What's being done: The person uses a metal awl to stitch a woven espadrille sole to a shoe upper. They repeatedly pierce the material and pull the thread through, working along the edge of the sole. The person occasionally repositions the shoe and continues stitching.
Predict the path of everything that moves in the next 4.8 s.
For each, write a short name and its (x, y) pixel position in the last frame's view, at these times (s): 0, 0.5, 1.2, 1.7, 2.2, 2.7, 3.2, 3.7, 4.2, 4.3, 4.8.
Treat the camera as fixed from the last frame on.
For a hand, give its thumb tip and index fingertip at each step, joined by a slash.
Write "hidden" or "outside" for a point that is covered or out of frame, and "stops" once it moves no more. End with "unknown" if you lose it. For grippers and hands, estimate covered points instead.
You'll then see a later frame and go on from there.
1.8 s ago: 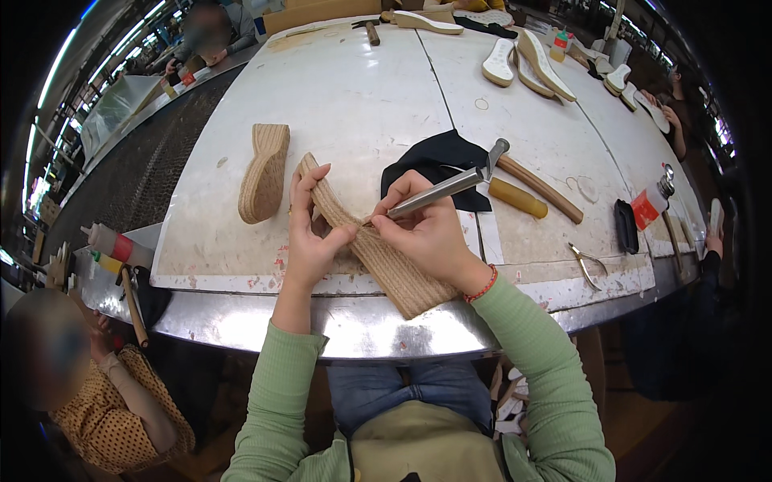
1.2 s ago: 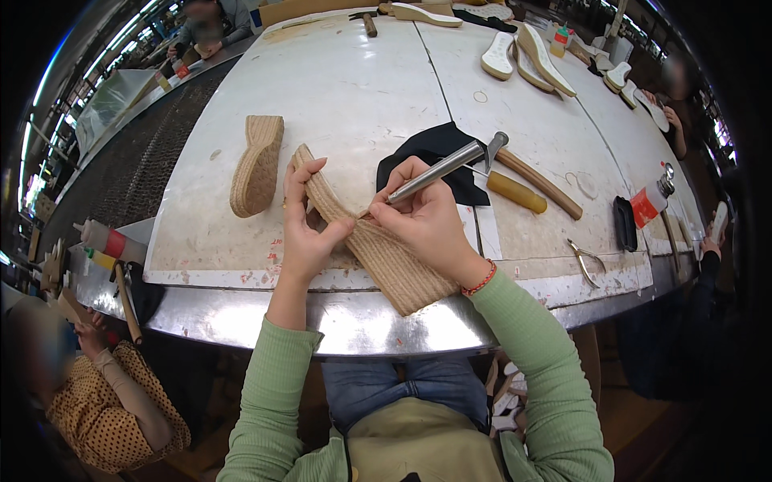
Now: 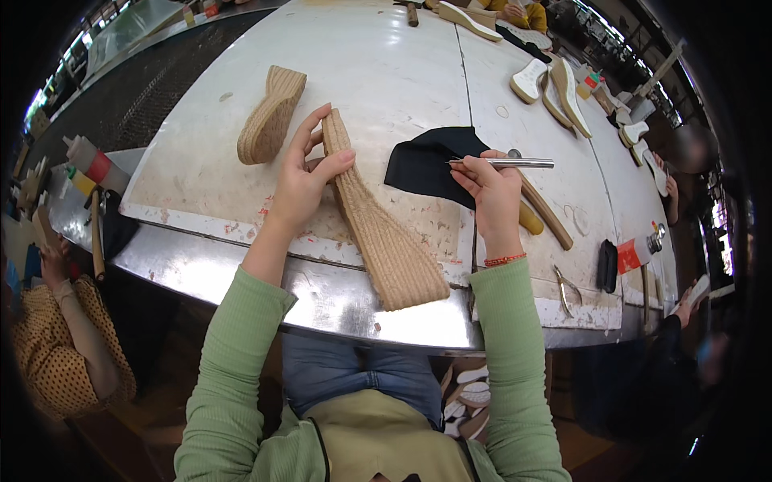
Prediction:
metal awl: (507, 163) (499, 165) (502, 165) (506, 165) (513, 166) (504, 179) (524, 187) (506, 179) (479, 173) (477, 168) (487, 178)
woven jute wedge sole: (374, 227) (373, 258) (370, 244) (359, 221) (356, 219) (341, 208) (362, 249) (325, 229) (536, 333) (595, 422) hidden
left hand: (351, 154)/(328, 109) (363, 176)/(350, 124) (352, 167)/(331, 120) (296, 138)/(284, 120) (299, 164)/(286, 133) (388, 293)/(442, 263) (339, 306)/(280, 231) (290, 288)/(228, 202) (520, 398)/(566, 202) (528, 462)/(621, 302) (254, 188)/(224, 128)
right hand: (468, 155)/(480, 152) (460, 163)/(472, 158) (459, 164)/(472, 159) (466, 163)/(476, 158) (476, 148)/(476, 150) (472, 148)/(468, 144) (498, 148)/(490, 145) (481, 143)/(473, 142) (461, 141)/(453, 146) (458, 135)/(449, 140) (462, 147)/(456, 146)

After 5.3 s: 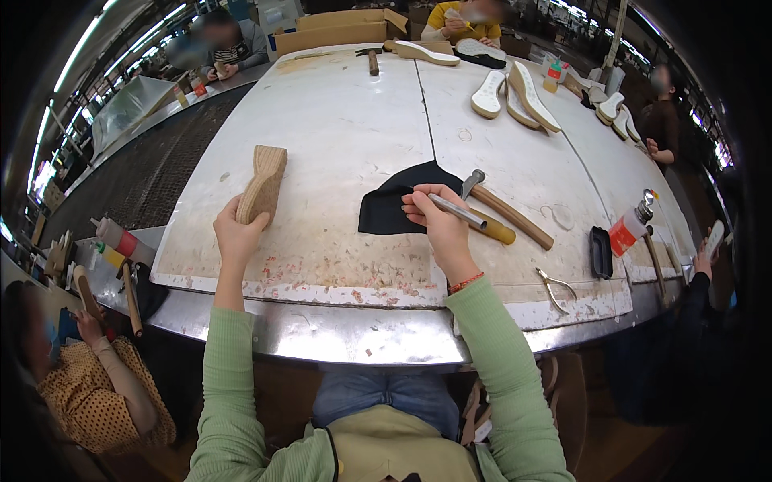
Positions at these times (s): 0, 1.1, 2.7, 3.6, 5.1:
metal awl: (454, 210) (429, 224) (460, 248) (455, 227) (458, 257)
woven jute wedge sole: (262, 187) (329, 250) (313, 242) stops
left hand: (267, 219)/(248, 194) (340, 274)/(335, 221) (381, 274)/(381, 263) (383, 268)/(379, 259) (379, 267)/(382, 258)
right hand: (417, 193)/(413, 191) (410, 213)/(412, 206) (404, 266)/(413, 257) (402, 253)/(414, 239) (398, 260)/(408, 249)

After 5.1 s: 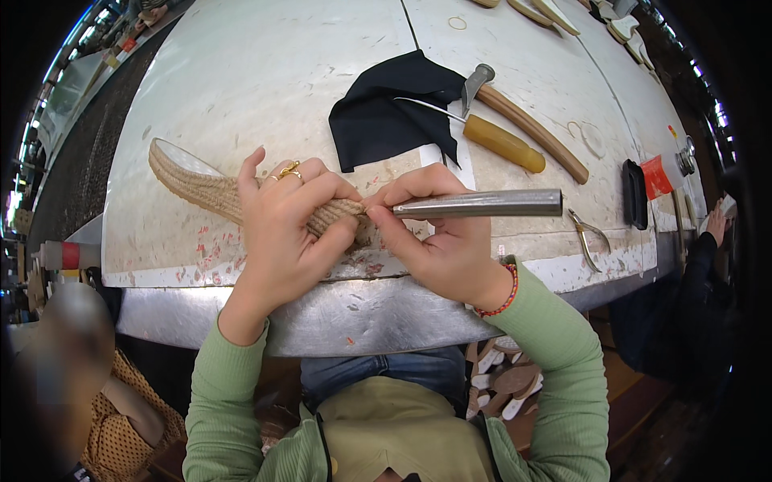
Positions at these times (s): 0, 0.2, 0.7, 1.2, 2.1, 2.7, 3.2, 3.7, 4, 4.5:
metal awl: (473, 205) (473, 152) (467, 165) (486, 160) (506, 141) (446, 203) (445, 242) (426, 268) (420, 280) (439, 245)
left hand: (347, 221)/(349, 207) (348, 226)/(344, 207) (356, 226)/(349, 209) (362, 223)/(350, 209) (343, 202)/(349, 183) (319, 223)/(319, 189) (316, 213)/(318, 193) stops
right hand: (375, 212)/(390, 194) (384, 194)/(402, 175) (378, 201)/(393, 185) (399, 177)/(420, 165) (432, 142)/(446, 136) (354, 202)/(374, 186) (352, 220)/(368, 215) (342, 228)/(360, 228) (342, 233)/(355, 237) (349, 221)/(375, 225)

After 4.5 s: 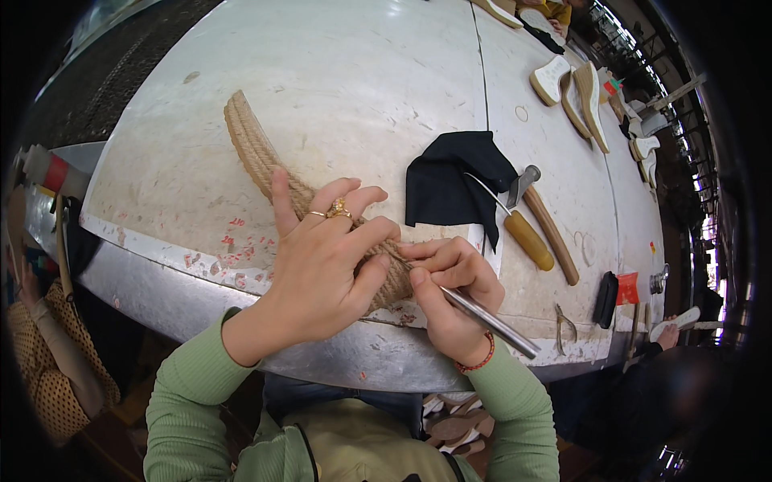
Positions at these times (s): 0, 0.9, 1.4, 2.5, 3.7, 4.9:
metal awl: (485, 317) (486, 316) (462, 330) (519, 259) (470, 296) (527, 202)
woven jute wedge sole: (310, 207) (309, 206) (308, 205) (328, 218) (319, 235) (319, 242)
left hand: (379, 258)/(385, 242) (380, 255)/(385, 241) (381, 254)/(386, 236) (272, 127)/(225, 90) (293, 172)/(216, 119) (344, 323)/(302, 256)
right hand: (411, 273)/(436, 286) (411, 268)/(436, 283) (400, 268)/(421, 282) (462, 223)/(474, 225) (397, 259)/(418, 268) (574, 157)/(583, 149)

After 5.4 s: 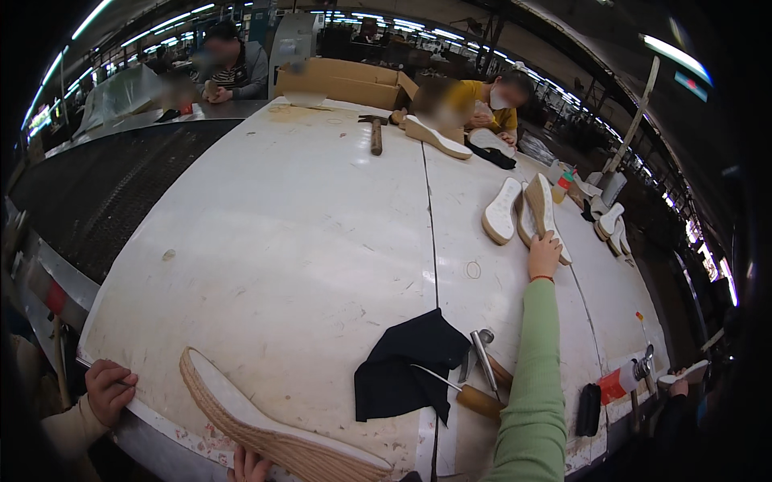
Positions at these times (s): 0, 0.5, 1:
woven jute wedge soles: (542, 214) (541, 258) (181, 237)
left hand: outside/(262, 449) outside/(285, 451) outside/(283, 439)
right hand: (538, 243)/(540, 242) (552, 260)/(557, 256) (239, 236)/(246, 213)

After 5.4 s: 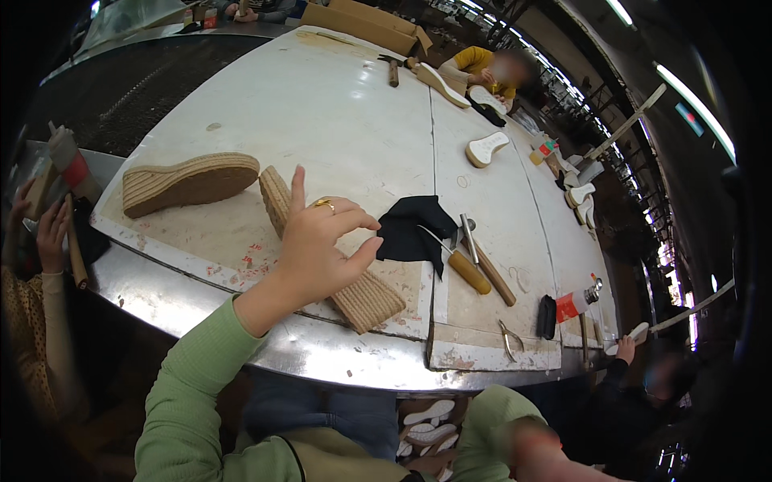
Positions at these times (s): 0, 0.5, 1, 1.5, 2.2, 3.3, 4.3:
metal awl: (469, 240) (475, 239) (497, 262) (455, 279) (441, 272) (459, 279) (442, 300)
left hand: (373, 241)/(370, 232) (369, 255)/(374, 242) (373, 299)/(371, 265) (379, 307)/(366, 276) (380, 308)/(366, 278) (376, 284)/(378, 277) (343, 271)/(346, 268)

